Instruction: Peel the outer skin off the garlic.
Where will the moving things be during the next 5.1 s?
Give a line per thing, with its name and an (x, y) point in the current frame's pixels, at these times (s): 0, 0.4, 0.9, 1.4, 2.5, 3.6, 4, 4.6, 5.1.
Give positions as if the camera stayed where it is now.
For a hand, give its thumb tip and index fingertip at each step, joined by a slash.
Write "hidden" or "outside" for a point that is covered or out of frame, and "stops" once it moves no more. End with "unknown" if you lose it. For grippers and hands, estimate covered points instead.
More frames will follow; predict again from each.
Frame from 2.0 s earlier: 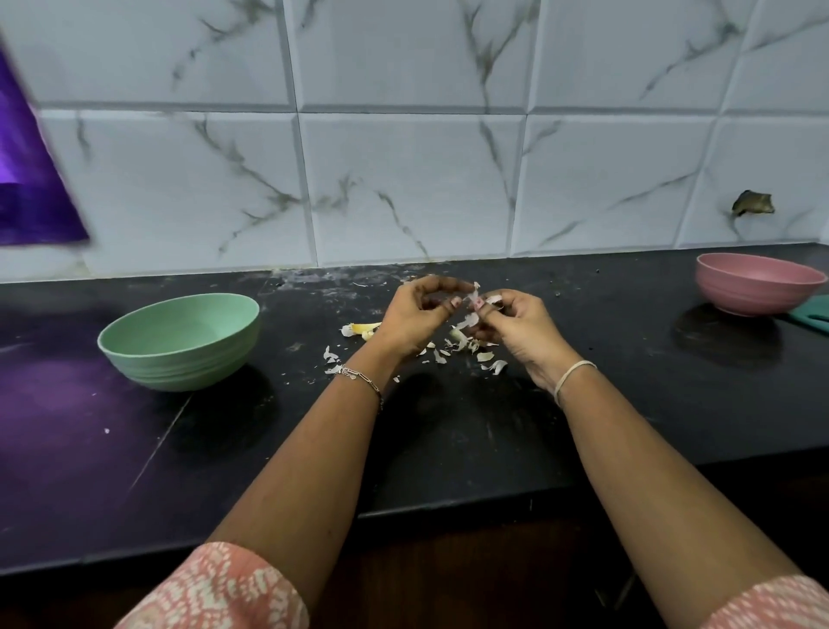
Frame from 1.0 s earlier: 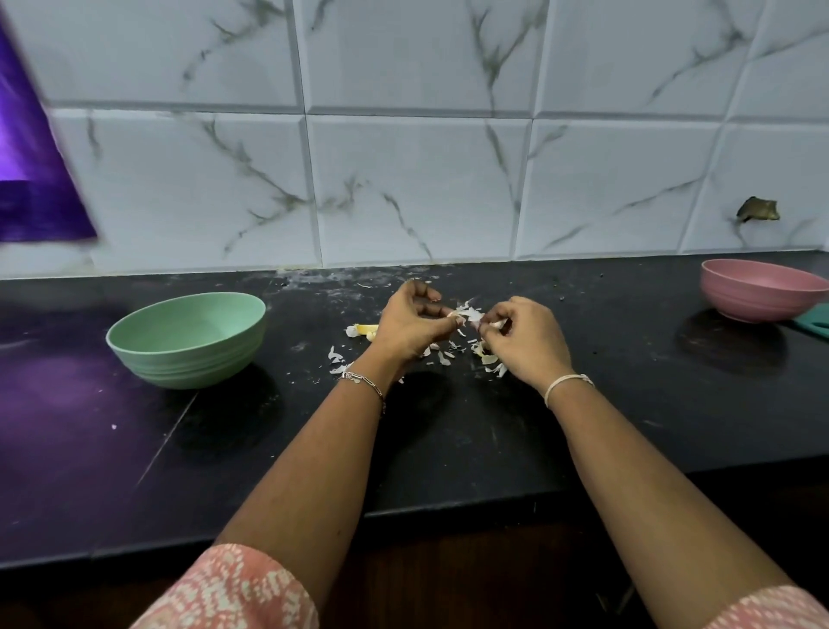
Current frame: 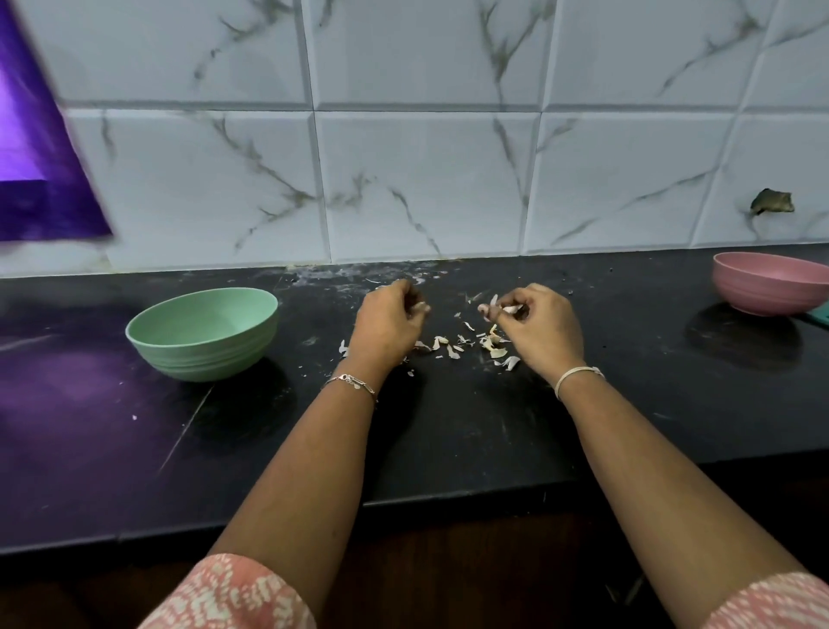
pile of garlic skins: (492, 346) (492, 346) (492, 346) (492, 346) (492, 346) (492, 346) (492, 346) (494, 344) (475, 341)
left hand: (424, 305)/(420, 303) (395, 322)/(392, 313) (389, 338)/(395, 335) (408, 322)/(405, 322) (438, 299)/(422, 290) (428, 331)/(443, 325) (437, 328)/(433, 326) (374, 327)/(386, 322) (363, 336)/(374, 321)
right hand: (482, 305)/(494, 310) (494, 327)/(485, 312) (484, 330)/(501, 338) (491, 310)/(485, 291) (443, 330)/(445, 324) (484, 309)/(471, 300) (478, 310)/(466, 303) (409, 351)/(411, 354) (421, 343)/(432, 350)

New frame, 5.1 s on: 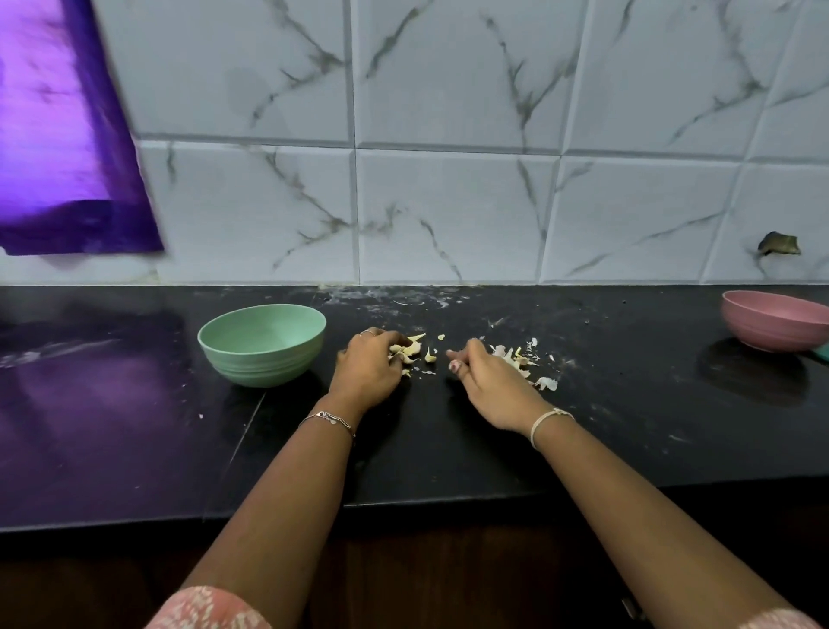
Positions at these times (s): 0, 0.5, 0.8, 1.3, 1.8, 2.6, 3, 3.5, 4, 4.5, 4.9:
left hand: (399, 353)/(409, 340) (422, 360)/(430, 353) (409, 354)/(416, 348) (397, 345)/(407, 337) (390, 352)/(394, 340) (396, 368)/(391, 360) (399, 364)/(397, 345) (423, 342)/(422, 337) (423, 343)/(432, 333) stops
right hand: (454, 362)/(462, 368) (446, 334)/(451, 334) (428, 340)/(433, 337) (466, 332)/(467, 331) (435, 295)/(442, 302) (439, 355)/(446, 361) (434, 372)/(441, 373) (432, 322)/(426, 348) (428, 330)/(431, 336) (432, 333)/(432, 337) (434, 338)/(432, 338)

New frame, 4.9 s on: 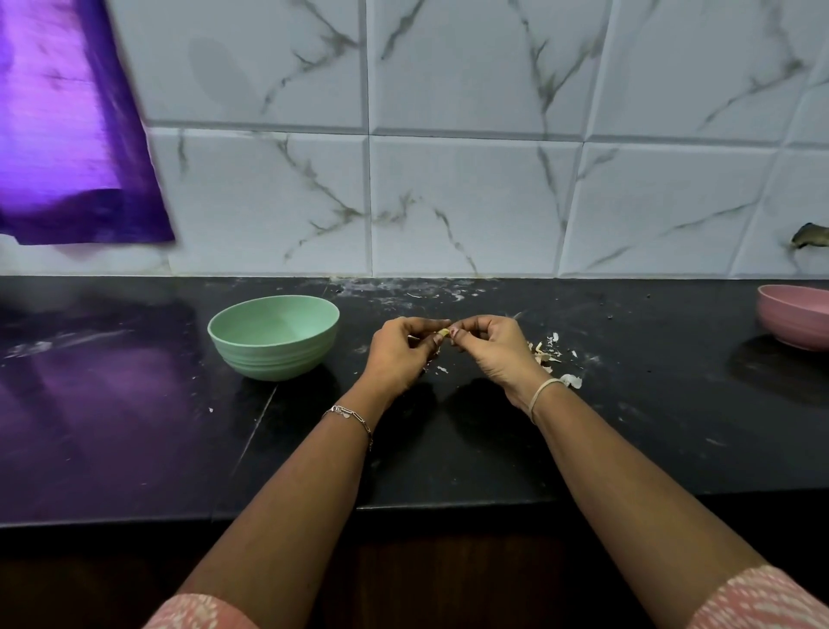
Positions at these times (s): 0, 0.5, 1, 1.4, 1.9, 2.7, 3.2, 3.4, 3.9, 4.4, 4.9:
left hand: (441, 336)/(451, 323) (439, 328)/(446, 322) (441, 331)/(438, 331) (441, 326)/(442, 329) (445, 343)/(449, 336) (427, 337)/(444, 334) (433, 330)/(432, 326) (435, 332)/(437, 328) (434, 331)/(438, 326) (439, 335)/(443, 326) (440, 335)/(444, 333)
right hand: (451, 332)/(449, 332) (448, 324)/(443, 328) (449, 330)/(447, 329) (445, 328)/(448, 327) (448, 334)/(448, 335) (445, 336)/(451, 327) (440, 340)/(443, 334) (442, 339)/(443, 339) (440, 340)/(440, 343) (436, 351)/(441, 352) (446, 343)/(455, 347)

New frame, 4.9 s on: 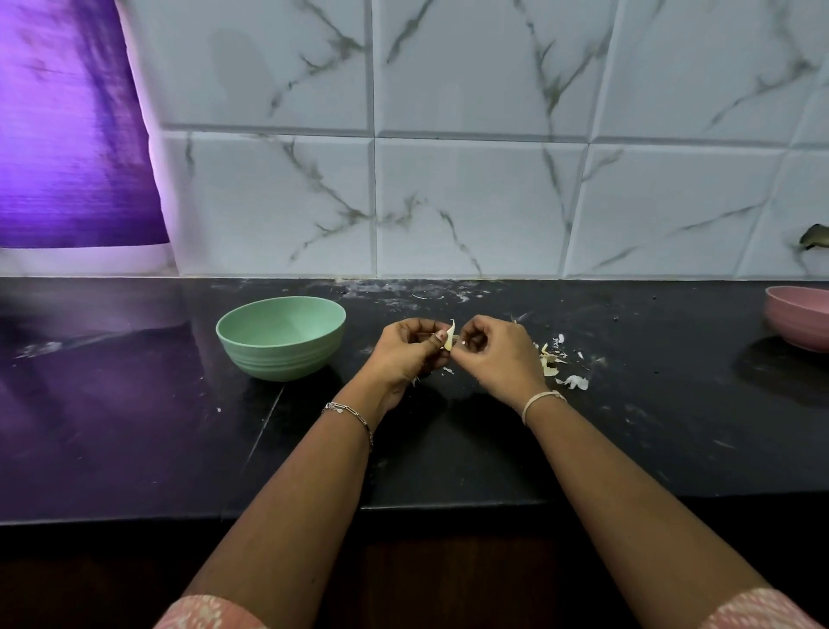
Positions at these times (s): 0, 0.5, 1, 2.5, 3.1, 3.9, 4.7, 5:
left hand: (446, 336)/(451, 334) (445, 341)/(453, 332) (442, 341)/(447, 333) (439, 329)/(438, 332) (451, 336)/(454, 330) (459, 338)/(457, 327) (468, 353)/(466, 345) (464, 343)/(458, 338)
right hand: (452, 344)/(462, 348) (527, 332)/(532, 332) (490, 316)/(486, 298) (464, 342)/(449, 339) (494, 324)/(491, 330) (500, 312)/(490, 320) (525, 330)/(519, 330) (529, 333)/(530, 336)

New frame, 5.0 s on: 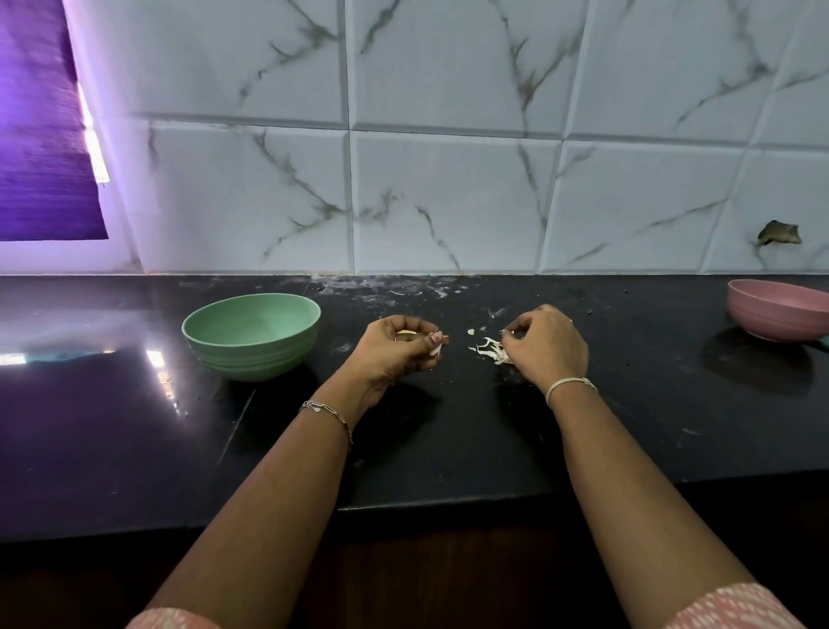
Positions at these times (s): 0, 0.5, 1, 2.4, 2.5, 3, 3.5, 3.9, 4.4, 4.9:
pointed garlic clove: (435, 345) (426, 338) (428, 339) (431, 334) (431, 334) (418, 323) (420, 329) (427, 317) stops
left hand: (441, 339)/(435, 334) (425, 351)/(432, 331) (432, 343)/(423, 331) (434, 337)/(438, 322) (438, 336)/(440, 322) (418, 329)/(422, 316) (414, 330)/(421, 319) (422, 337)/(427, 310) (425, 331)/(422, 319) (424, 325)/(419, 315)
right hand: (506, 328)/(507, 331) (509, 338)/(514, 337) (442, 343)/(433, 332) (434, 339)/(437, 341) (430, 333)/(434, 339) (419, 326)/(421, 329) (419, 338)/(422, 336) (423, 326)/(431, 313) (425, 319)/(431, 310) (421, 318)/(427, 311)

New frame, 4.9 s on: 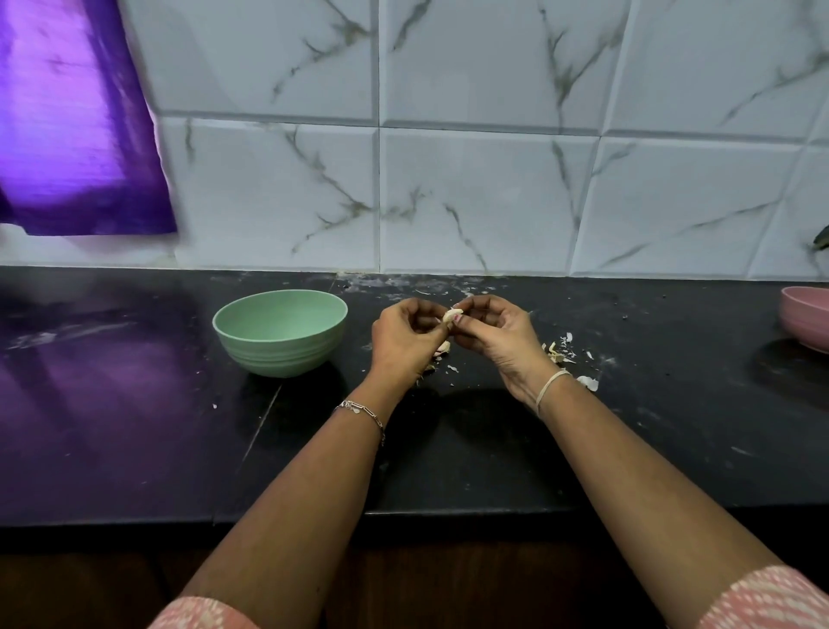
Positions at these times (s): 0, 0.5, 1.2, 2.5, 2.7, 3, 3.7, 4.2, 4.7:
left hand: (452, 325)/(447, 315) (446, 318)/(447, 309) (444, 325)/(451, 315) (450, 327)/(453, 312) (452, 332)/(458, 310) (447, 328)/(451, 312) (440, 365)/(418, 347) (409, 334)/(403, 330) (402, 314)/(395, 322)
right hand: (449, 319)/(456, 311) (452, 317)/(456, 314) (448, 330)/(453, 337) (459, 320)/(453, 332) (456, 328)/(454, 333) (459, 327)/(456, 331) (471, 335)/(465, 328) (468, 365)/(478, 369) (464, 355)/(475, 355)

